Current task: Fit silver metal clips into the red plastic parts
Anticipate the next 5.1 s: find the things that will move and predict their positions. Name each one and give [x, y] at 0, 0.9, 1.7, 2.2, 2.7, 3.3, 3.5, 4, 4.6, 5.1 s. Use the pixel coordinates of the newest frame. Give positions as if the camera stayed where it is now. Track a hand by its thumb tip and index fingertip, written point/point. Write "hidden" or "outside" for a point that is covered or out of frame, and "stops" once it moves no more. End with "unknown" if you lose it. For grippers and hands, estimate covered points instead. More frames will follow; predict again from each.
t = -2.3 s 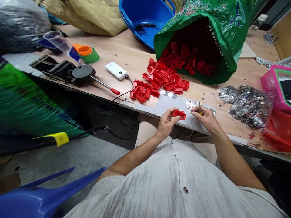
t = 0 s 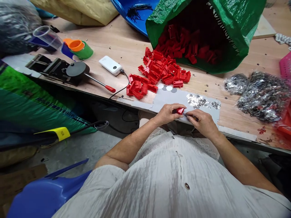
red plastic part: [179, 111] [179, 111] [183, 121] [182, 120] [186, 121] [181, 129] hidden hidden hidden hidden
small yellow-handled screwdriver: [191, 117] [187, 116] [192, 117] [197, 118] [217, 117] [237, 116] [246, 117] [221, 107] [221, 114] [222, 115]
left hand: [183, 117]/[186, 109] [183, 116]/[186, 110] [182, 114]/[183, 118] [180, 114]/[178, 118] [185, 120]/[179, 123] [186, 129]/[180, 128] [184, 128]/[181, 123] [179, 127]/[178, 124] [143, 99]/[136, 92] [139, 102]/[138, 101]
right hand: [189, 117]/[184, 115] [186, 117]/[183, 116] [189, 127]/[184, 116] [195, 120]/[192, 119] [191, 122]/[191, 127] [230, 114]/[230, 113] [238, 113]/[237, 111] [218, 108]/[219, 109] [214, 117]/[217, 118] [216, 119]/[217, 117]

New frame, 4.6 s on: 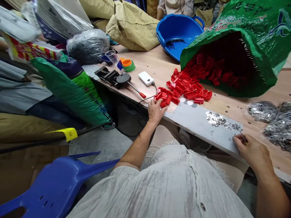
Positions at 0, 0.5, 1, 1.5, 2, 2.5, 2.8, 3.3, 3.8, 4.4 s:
red plastic part: [162, 104] [162, 107] [193, 121] [201, 130] [204, 135] [205, 139] [205, 139] [206, 141] [207, 141] [208, 143]
small yellow-handled screwdriver: [243, 137] [244, 138] [253, 134] [221, 132] [219, 134] [215, 137] [214, 136] [218, 134] [220, 136] [220, 142]
left hand: [166, 107]/[162, 100] [163, 109]/[163, 108] [193, 126]/[194, 122] [204, 131]/[204, 121] [202, 130]/[210, 128] [204, 133]/[211, 133] [204, 133]/[211, 132] [207, 135]/[213, 131] [209, 134]/[212, 132] [209, 149]/[213, 142]
right hand: [234, 139]/[238, 141] [236, 141]/[238, 139] [244, 134]/[244, 131] [214, 134]/[213, 133] [214, 134]/[211, 133] [212, 138]/[207, 136] [214, 139]/[208, 135] [212, 138]/[213, 138] [211, 138]/[215, 139] [211, 143]/[211, 140]

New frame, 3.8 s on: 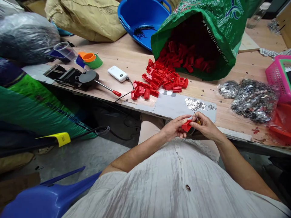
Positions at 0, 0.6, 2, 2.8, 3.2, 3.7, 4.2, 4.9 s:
red plastic part: [186, 126] [187, 128] [184, 120] [186, 120] [187, 121] [184, 116] [177, 113] [178, 113]
small yellow-handled screwdriver: [197, 119] [198, 124] [212, 108] [200, 115] [199, 115] [198, 114] [189, 117] [184, 117]
left hand: [187, 119]/[191, 116] [190, 133]/[192, 126] [185, 123]/[185, 114] [191, 123]/[191, 116] [190, 124]/[193, 116] [188, 121]/[188, 111] [179, 117]/[183, 110] [179, 117]/[183, 111]
right hand: [190, 122]/[194, 122] [191, 127]/[192, 124] [208, 110]/[208, 110] [191, 116]/[192, 116] [190, 117]/[191, 116] [193, 115]/[189, 114] [186, 118]/[183, 116] [185, 119]/[182, 118]

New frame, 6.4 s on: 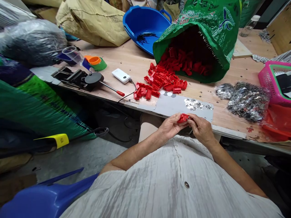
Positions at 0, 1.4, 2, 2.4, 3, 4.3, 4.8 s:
red plastic part: [177, 91] [177, 91] [177, 91] [177, 91] [179, 92] [187, 118] [188, 123]
small yellow-handled screwdriver: hidden [191, 122] [214, 109] [216, 111] [218, 115] [194, 114] [197, 113]
left hand: [181, 114]/[182, 116] [181, 120]/[177, 123] [180, 127]/[178, 123] [177, 98]/[178, 93] [178, 93]/[177, 93] [188, 111]/[188, 113] [192, 115]/[189, 116]
right hand: [188, 120]/[185, 115] [193, 120]/[192, 124] [210, 109]/[211, 110] [210, 112]/[211, 113] [211, 113]/[212, 112] [195, 115]/[190, 116] [191, 118]/[195, 118]

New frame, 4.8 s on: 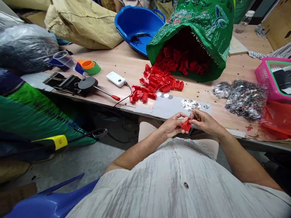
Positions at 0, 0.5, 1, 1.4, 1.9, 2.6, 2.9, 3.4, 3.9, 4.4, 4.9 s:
red plastic part: [186, 126] [187, 123] [184, 125] [182, 122] [181, 122] [177, 117] [177, 117] [179, 117] [175, 113] stops
small yellow-handled screwdriver: [195, 116] [200, 120] [200, 121] [199, 121] [192, 109] [191, 117] [186, 120] [197, 118] [188, 118] [185, 117] [184, 117]
left hand: [189, 118]/[187, 119] [192, 127]/[191, 120] [188, 128]/[189, 123] [184, 126]/[182, 120] [182, 124]/[178, 115] [178, 116]/[177, 109] [178, 117]/[179, 110] [181, 119]/[182, 110] [180, 118]/[181, 110] [179, 118]/[182, 112] [181, 118]/[180, 112]
right hand: [189, 121]/[193, 121] [191, 120]/[195, 121] [189, 124]/[190, 121] [191, 122]/[189, 120] [190, 110]/[189, 110] [185, 119]/[184, 119] [185, 122]/[182, 122] [186, 123]/[188, 115] [185, 119]/[182, 116] stops

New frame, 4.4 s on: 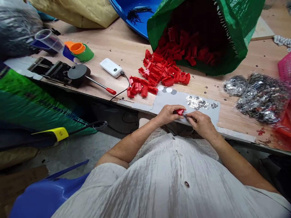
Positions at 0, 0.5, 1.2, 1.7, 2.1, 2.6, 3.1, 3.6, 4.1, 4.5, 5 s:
red plastic part: [179, 112] [179, 113] [184, 122] [184, 121] [186, 125] [182, 127] [178, 128] hidden hidden hidden hidden
red plastic part: hidden hidden [144, 92] [144, 92] [144, 92] [144, 92] [144, 92] [144, 92] [143, 93] [142, 94] [163, 106]
small yellow-handled screwdriver: [190, 117] [189, 117] hidden hidden hidden hidden [208, 120] [224, 105] [228, 110] [229, 113] [206, 117]
left hand: [183, 118]/[187, 111] [185, 119]/[185, 112] [181, 114]/[185, 117] [179, 114]/[184, 116] [183, 117]/[185, 121] [181, 121]/[181, 125] [179, 127]/[179, 126] [181, 127]/[181, 128] [149, 98]/[146, 93] [144, 97]/[143, 95] [165, 111]/[165, 104]
right hand: [188, 118]/[185, 117] [188, 118]/[185, 116] [190, 126]/[185, 116] [190, 125]/[186, 116] [193, 123]/[188, 121] [185, 130]/[188, 127] [201, 120]/[200, 117] [220, 107]/[218, 104] [221, 108]/[220, 107] [222, 112]/[223, 109] [199, 116]/[198, 115]

